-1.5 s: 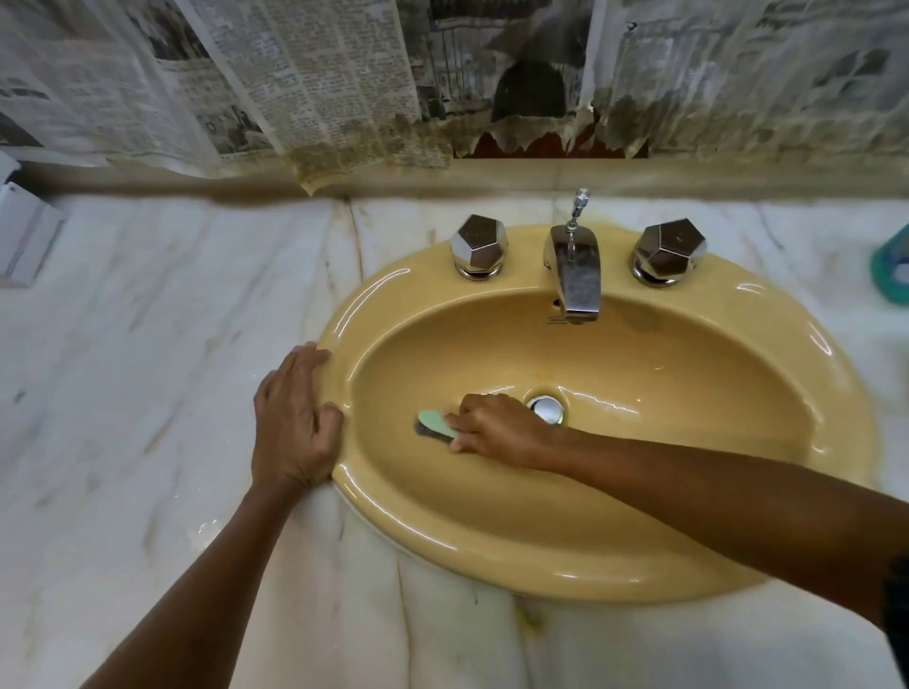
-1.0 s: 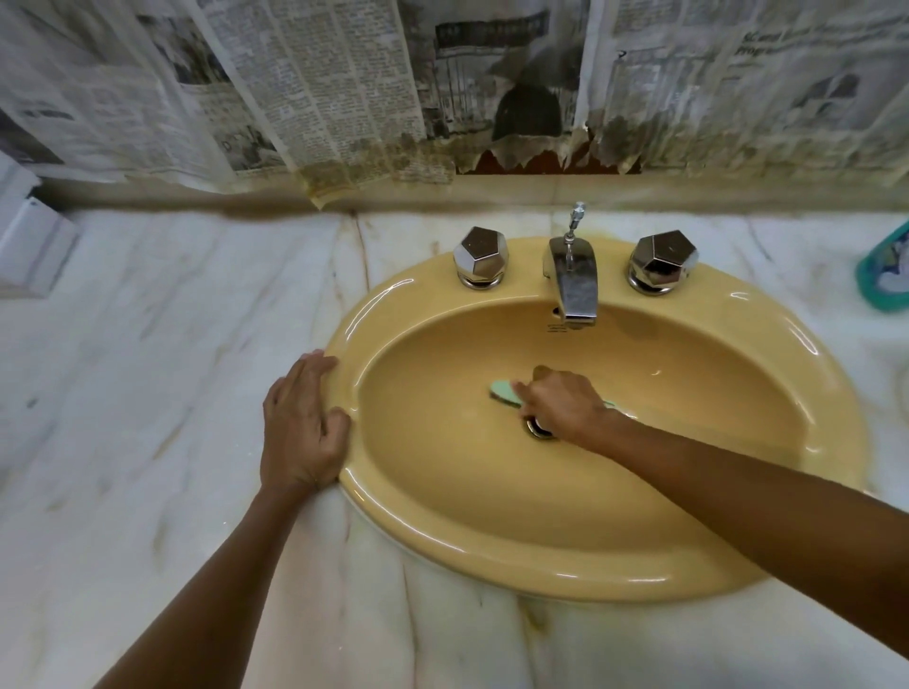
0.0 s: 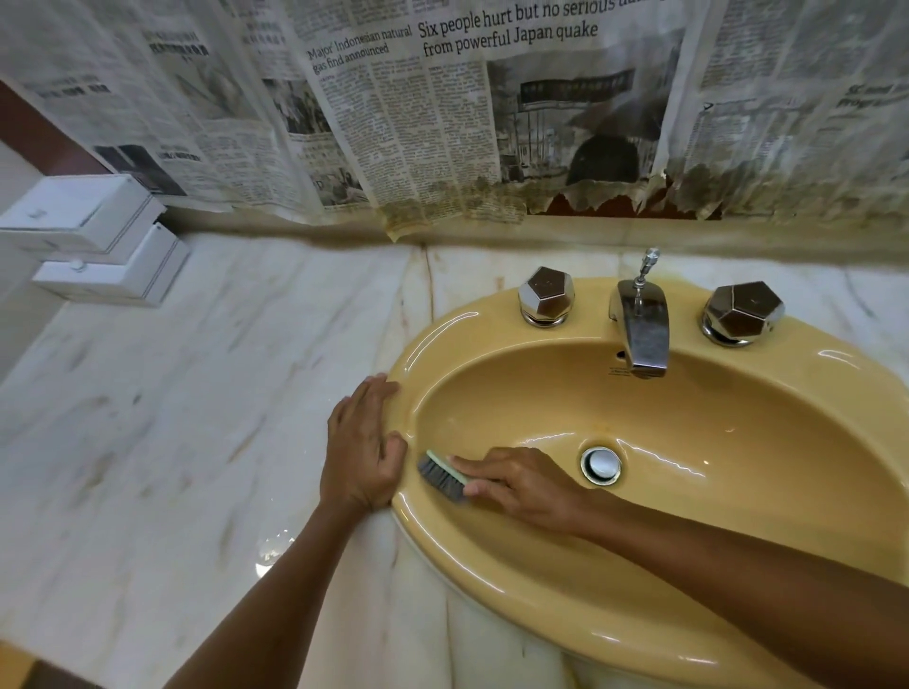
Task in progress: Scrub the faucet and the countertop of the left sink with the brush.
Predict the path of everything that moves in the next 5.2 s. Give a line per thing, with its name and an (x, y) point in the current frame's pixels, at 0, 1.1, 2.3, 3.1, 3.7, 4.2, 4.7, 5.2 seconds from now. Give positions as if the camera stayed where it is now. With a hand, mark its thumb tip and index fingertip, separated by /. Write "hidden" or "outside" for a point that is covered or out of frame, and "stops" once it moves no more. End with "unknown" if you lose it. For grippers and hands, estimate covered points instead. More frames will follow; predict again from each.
light green scrub brush: (450, 476) (529, 462) (480, 405) (520, 435) (556, 405) (534, 378) (567, 368) (611, 405)
right hand: (464, 482)/(448, 445) (543, 464)/(551, 452) (487, 416)/(491, 395) (533, 436)/(533, 423) (571, 406)/(576, 400) (545, 380)/(555, 370) (581, 382)/(592, 377) (622, 407)/(639, 411)

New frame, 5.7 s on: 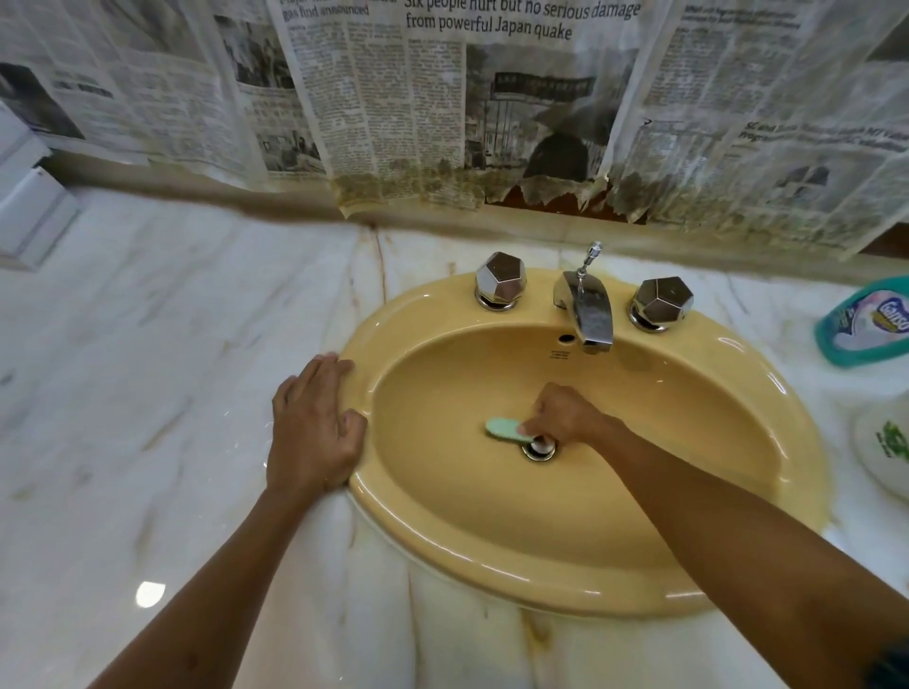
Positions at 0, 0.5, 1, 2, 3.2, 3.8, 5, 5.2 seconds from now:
light green scrub brush: (513, 430) (552, 364) (558, 360) (575, 423) (613, 546) (747, 508) (647, 498) (568, 527)
left hand: (350, 412)/(352, 367) (350, 412)/(352, 369) (351, 412)/(354, 370) (350, 413)/(351, 369) (508, 487)/(508, 450) (525, 494)/(513, 467) (521, 496)/(509, 483) (521, 497)/(509, 482)
right hand: (519, 434)/(544, 435) (557, 366)/(580, 378) (564, 368)/(586, 380) (575, 428)/(606, 437) (609, 539)/(658, 530) (737, 522)/(746, 486) (646, 506)/(655, 474) (587, 534)/(610, 527)

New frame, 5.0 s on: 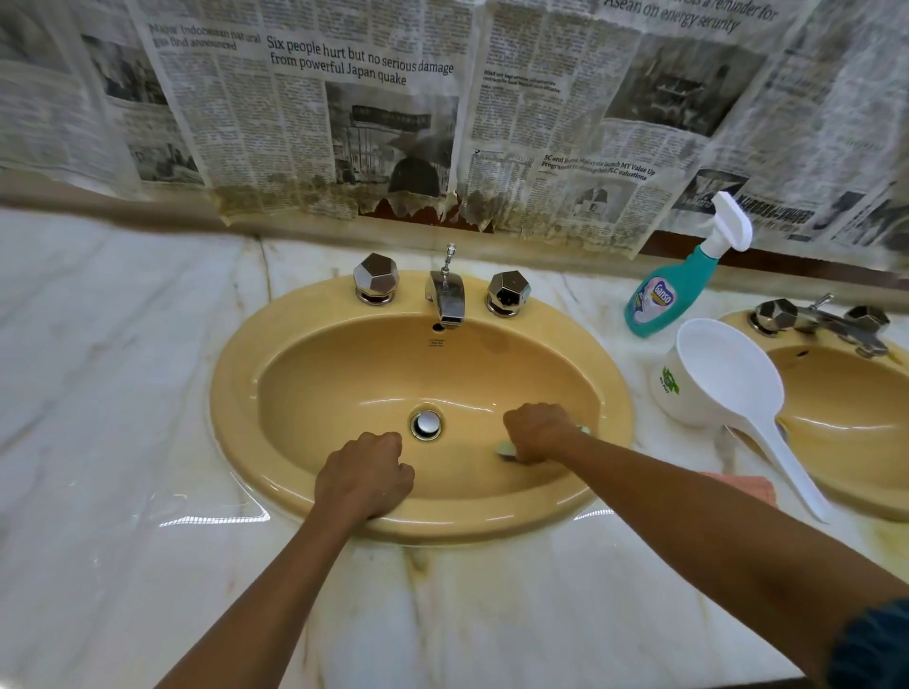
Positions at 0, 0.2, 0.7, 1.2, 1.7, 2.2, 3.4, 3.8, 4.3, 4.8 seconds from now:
light green scrub brush: (511, 452) (446, 482) (476, 430) (433, 478) (457, 480) (464, 485) (528, 470) (503, 477) (455, 434) (474, 481)
left hand: (402, 457)/(393, 451) (402, 458)/(393, 450) (401, 455)/(392, 450) (402, 457)/(394, 451) (400, 456)/(395, 455) (399, 453)/(393, 451) (440, 458)/(437, 454) (428, 454)/(424, 459) stops
right hand: (509, 457)/(517, 432) (462, 485)/(479, 474) (482, 439)/(491, 422) (440, 483)/(436, 466) (473, 482)/(473, 475) (478, 481)/(449, 476) (544, 466)/(519, 467) (516, 474)/(490, 473) (460, 439)/(450, 438) (498, 480)/(475, 479)

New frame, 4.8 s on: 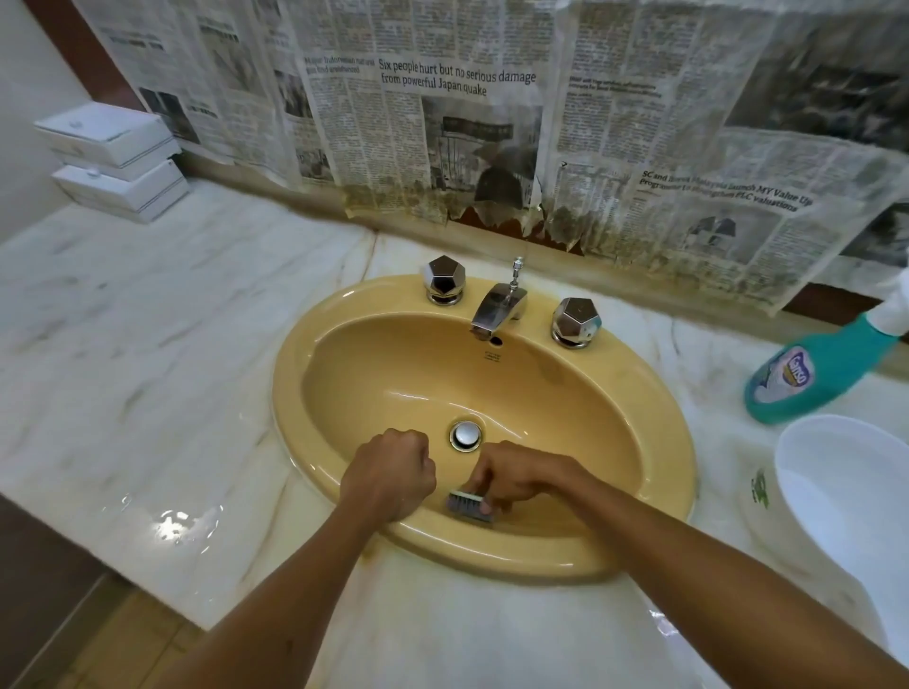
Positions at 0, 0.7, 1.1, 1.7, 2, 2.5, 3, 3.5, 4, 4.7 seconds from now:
light green scrub brush: (473, 504) (547, 515) (578, 509) (512, 443) (509, 424) (550, 352) (629, 469) (544, 431) (480, 404) (633, 459)
right hand: (496, 514)/(477, 504) (567, 518)/(552, 513) (591, 505)/(590, 502) (523, 451)/(514, 448) (515, 429)/(517, 429) (509, 372)/(503, 368) (628, 452)/(620, 444) (574, 415)/(563, 412) (503, 411)/(480, 403) (567, 462)/(559, 460)

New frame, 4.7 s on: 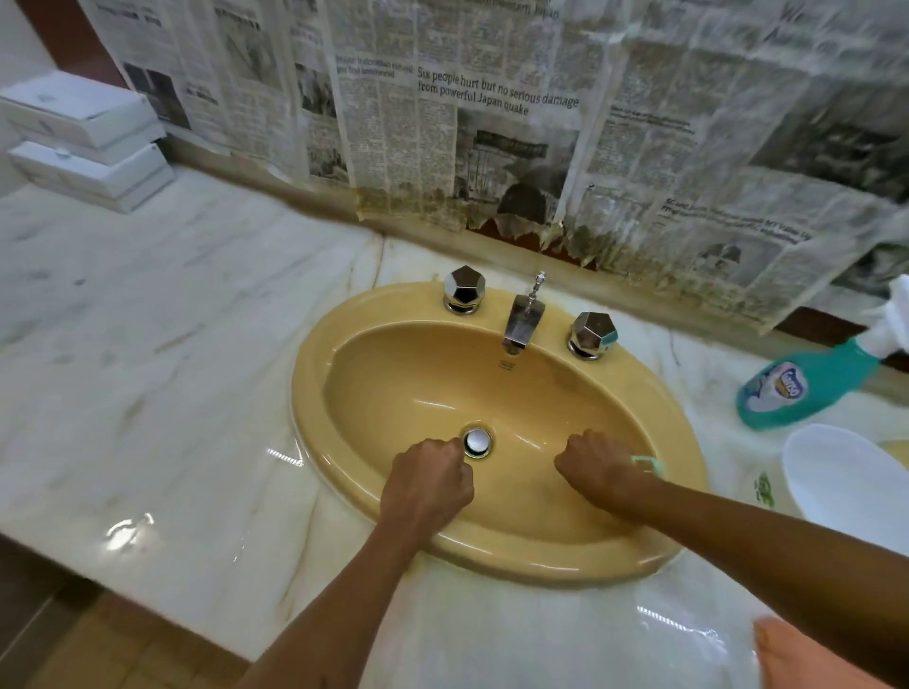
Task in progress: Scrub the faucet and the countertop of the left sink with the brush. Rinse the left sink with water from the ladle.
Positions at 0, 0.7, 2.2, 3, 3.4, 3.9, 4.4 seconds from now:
light green scrub brush: (639, 463) (492, 500) (846, 662) outside outside outside hidden
white plastic ladle: (841, 490) (841, 490) (841, 490) (750, 479) (501, 428) (491, 383) (492, 381)
left hand: (456, 458)/(452, 463) (473, 486)/(478, 487) outside/(748, 646) (817, 636)/(782, 594) (493, 502)/(497, 502) (454, 451)/(464, 447) (458, 447)/(469, 442)
right hand: (585, 468)/(575, 466) (503, 504)/(493, 492) outside (774, 549)/(783, 537) (531, 448)/(532, 459) (569, 291)/(572, 329) (586, 333)/(597, 343)

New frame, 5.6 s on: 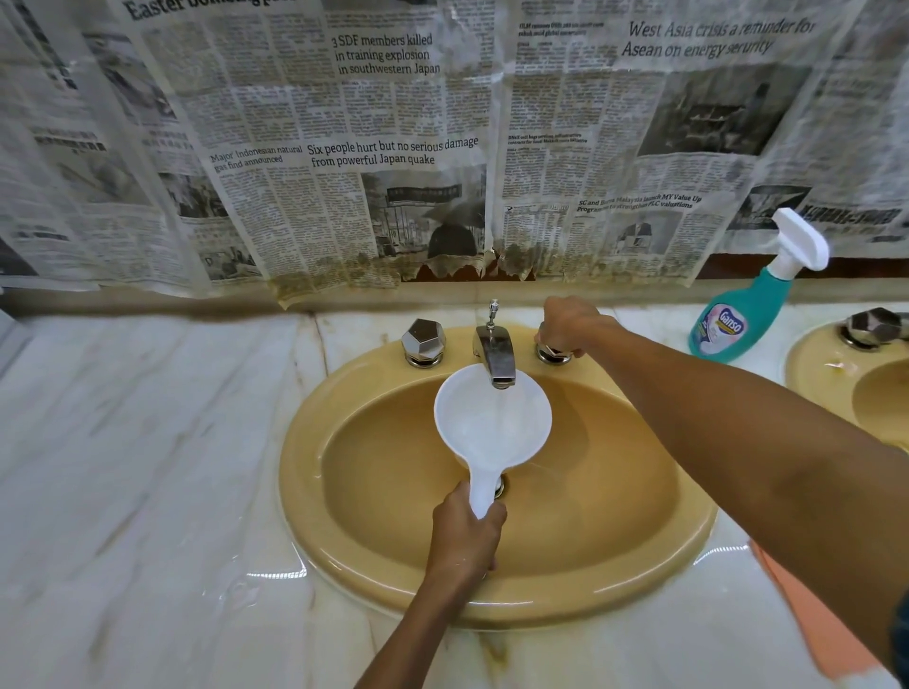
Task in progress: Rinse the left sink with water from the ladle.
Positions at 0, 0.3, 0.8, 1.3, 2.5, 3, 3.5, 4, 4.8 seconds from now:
white plastic ladle: (491, 423) (493, 424) (493, 426) (494, 427) (493, 427) (494, 426) (494, 429) (586, 432) (661, 304)
left hand: (493, 505)/(498, 494) (493, 520)/(501, 494) (494, 521)/(504, 497) (493, 523)/(506, 491) (492, 524)/(506, 491) (490, 524)/(502, 494) (492, 527)/(504, 502) (588, 536)/(600, 528) (581, 345)/(567, 323)
right hand: (539, 335)/(553, 324) (540, 338)/(553, 323) (546, 338)/(554, 326) (545, 339)/(554, 326) (532, 311)/(568, 341) (552, 338)/(567, 342) (544, 365)/(568, 346) (591, 475)/(583, 463) (720, 292)/(722, 298)

